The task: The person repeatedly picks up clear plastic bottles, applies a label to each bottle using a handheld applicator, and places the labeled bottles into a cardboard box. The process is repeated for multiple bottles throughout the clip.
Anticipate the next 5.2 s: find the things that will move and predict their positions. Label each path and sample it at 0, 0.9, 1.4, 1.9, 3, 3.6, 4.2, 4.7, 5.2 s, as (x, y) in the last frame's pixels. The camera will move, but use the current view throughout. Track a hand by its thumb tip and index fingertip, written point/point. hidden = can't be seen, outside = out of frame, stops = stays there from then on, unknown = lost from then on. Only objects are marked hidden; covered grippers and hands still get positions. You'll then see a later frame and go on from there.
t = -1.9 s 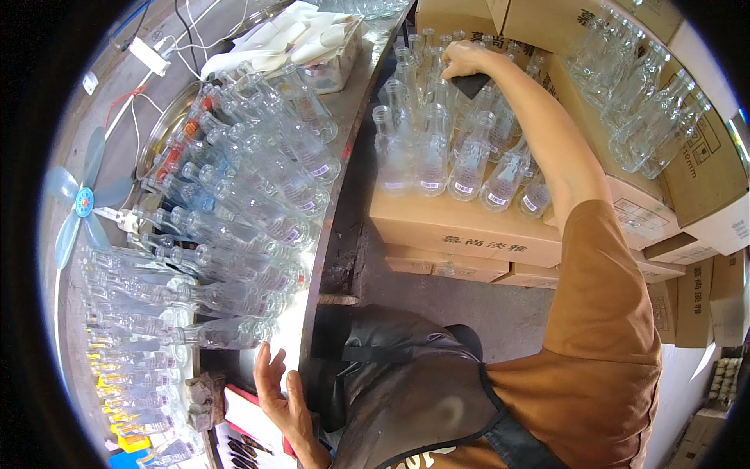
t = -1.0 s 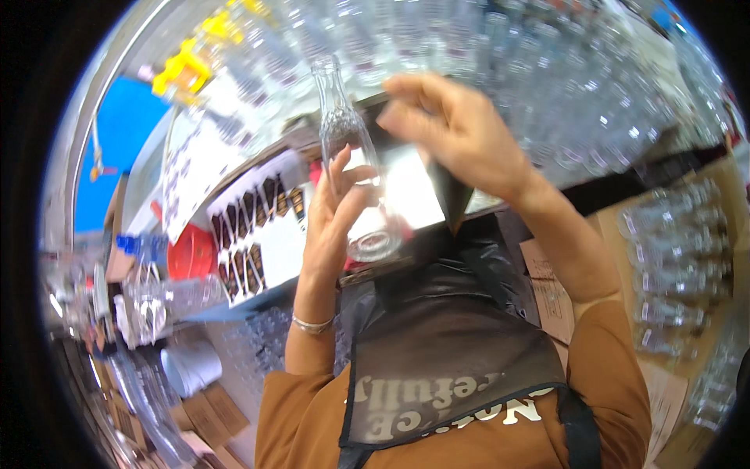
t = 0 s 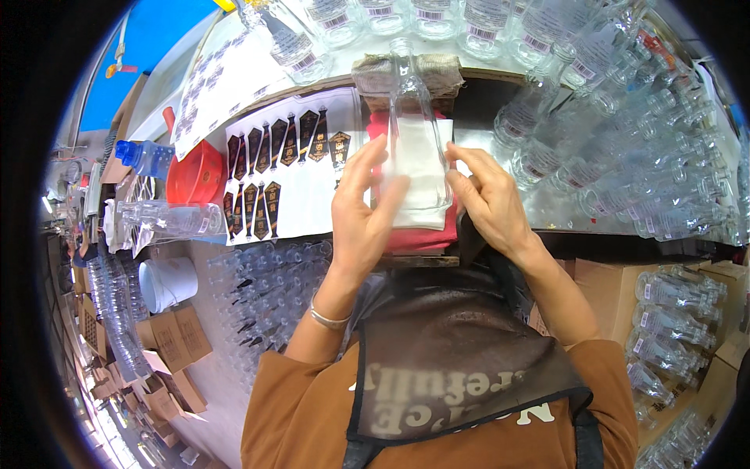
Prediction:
black scraper card: (469, 234) (486, 241) (500, 244) (513, 246) (461, 166) (461, 161) (477, 227) stops
black and gold tie-shaped label: (340, 150) (340, 150) (337, 189) (313, 218) (420, 159) (421, 160) (416, 144) (418, 144) (420, 152)
left hand: (403, 181)/(387, 141) (363, 188)/(344, 157) (349, 217)/(330, 185) (329, 244)/(330, 232) (411, 142)/(405, 95) (413, 138)/(400, 86) (410, 168)/(388, 128) (414, 173)/(390, 129) (405, 101)/(400, 96)
right hand: (447, 178)/(448, 150) (468, 185)/(466, 159) (494, 183)/(483, 167) (507, 188)/(497, 176) (423, 95)/(424, 108) (423, 89)/(420, 110) (436, 167)/(438, 146) (433, 167)/(439, 147) (430, 171)/(439, 143)

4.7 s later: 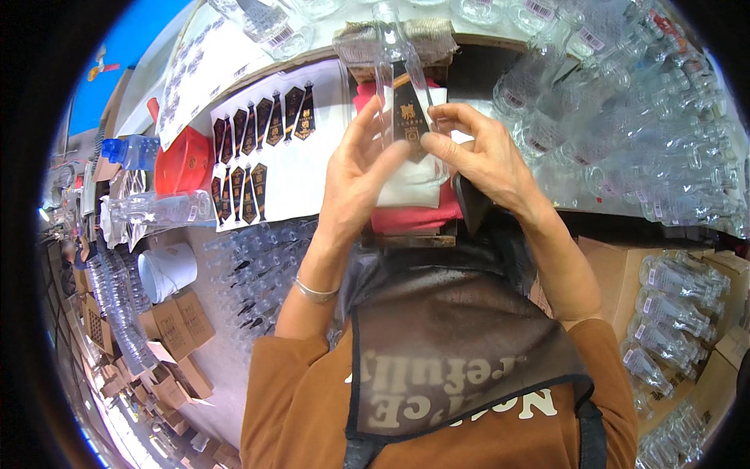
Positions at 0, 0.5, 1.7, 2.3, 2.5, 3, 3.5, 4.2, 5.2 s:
black scraper card: (471, 204) (469, 205) (451, 70) (422, 31) (409, 34) (427, 31) (433, 49) (437, 71) (444, 40)
black and gold tie-shaped label: (409, 115) (411, 122) (414, 130) (418, 130) (417, 133) (416, 129) (414, 126) (415, 125) (410, 118)
left hand: (404, 146)/(378, 100) (392, 69)/(387, 64) (395, 69)/(389, 66) (399, 67)/(392, 64) (399, 68)/(389, 67) (390, 63)/(388, 67) (361, 59)/(393, 60) (349, 68)/(373, 75) (348, 112)/(356, 96)
right hand: (425, 140)/(432, 118) (421, 144)/(432, 113) (453, 60)/(456, 34) (422, 25)/(405, 3) (411, 25)/(387, 4) (426, 28)/(415, 4) (423, 48)/(414, 31) (456, 78)/(430, 59) (439, 55)/(429, 37)

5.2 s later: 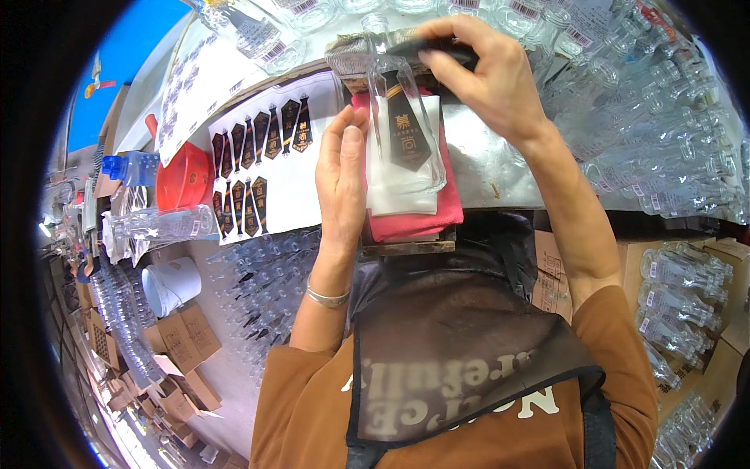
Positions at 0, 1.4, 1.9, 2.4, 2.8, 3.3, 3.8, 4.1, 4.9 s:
black scraper card: (431, 52) (441, 30) (449, 135) (451, 118) (441, 90) (384, 220) (427, 123) (453, 233) hidden
left hand: (344, 127)/(351, 110) (366, 69)/(368, 81) (365, 73)/(388, 89) (368, 65)/(408, 78) (354, 69)/(391, 77) (321, 120)/(342, 112) (410, 207)/(382, 130) (423, 189)/(376, 119) (220, 103)/(187, 106)
right hand: (427, 67)/(417, 50) (449, 27)/(431, 10) (390, 71)/(409, 97) (382, 62)/(407, 101) (439, 53)/(426, 50) (405, 216)/(380, 208) (437, 114)/(425, 96) (467, 232)/(448, 214) (474, 164)/(476, 135)

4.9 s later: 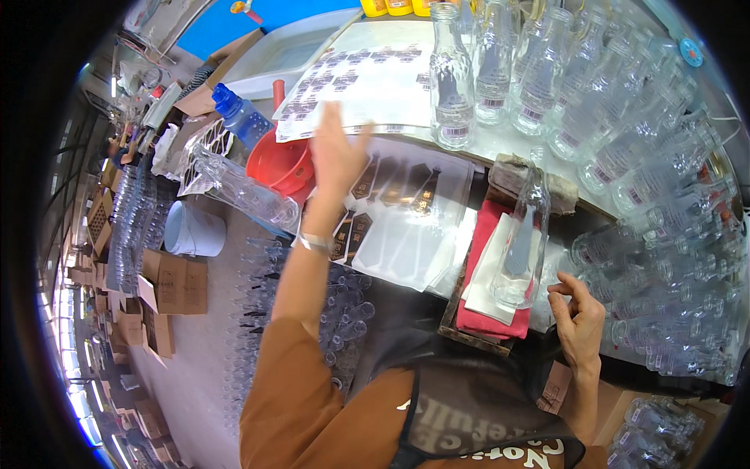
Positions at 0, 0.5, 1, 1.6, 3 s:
clear barcode label: hidden (336, 120) (497, 189) (525, 251) (519, 247)
left hand: (371, 124)/(336, 102) (341, 140)/(334, 115) (485, 235)/(492, 191) (516, 258)/(533, 218) (516, 264)/(530, 223)
right hand: (551, 297)/(561, 275) (550, 290)/(558, 271) (512, 306)/(540, 260) (515, 306)/(536, 262) (528, 262)/(529, 239)

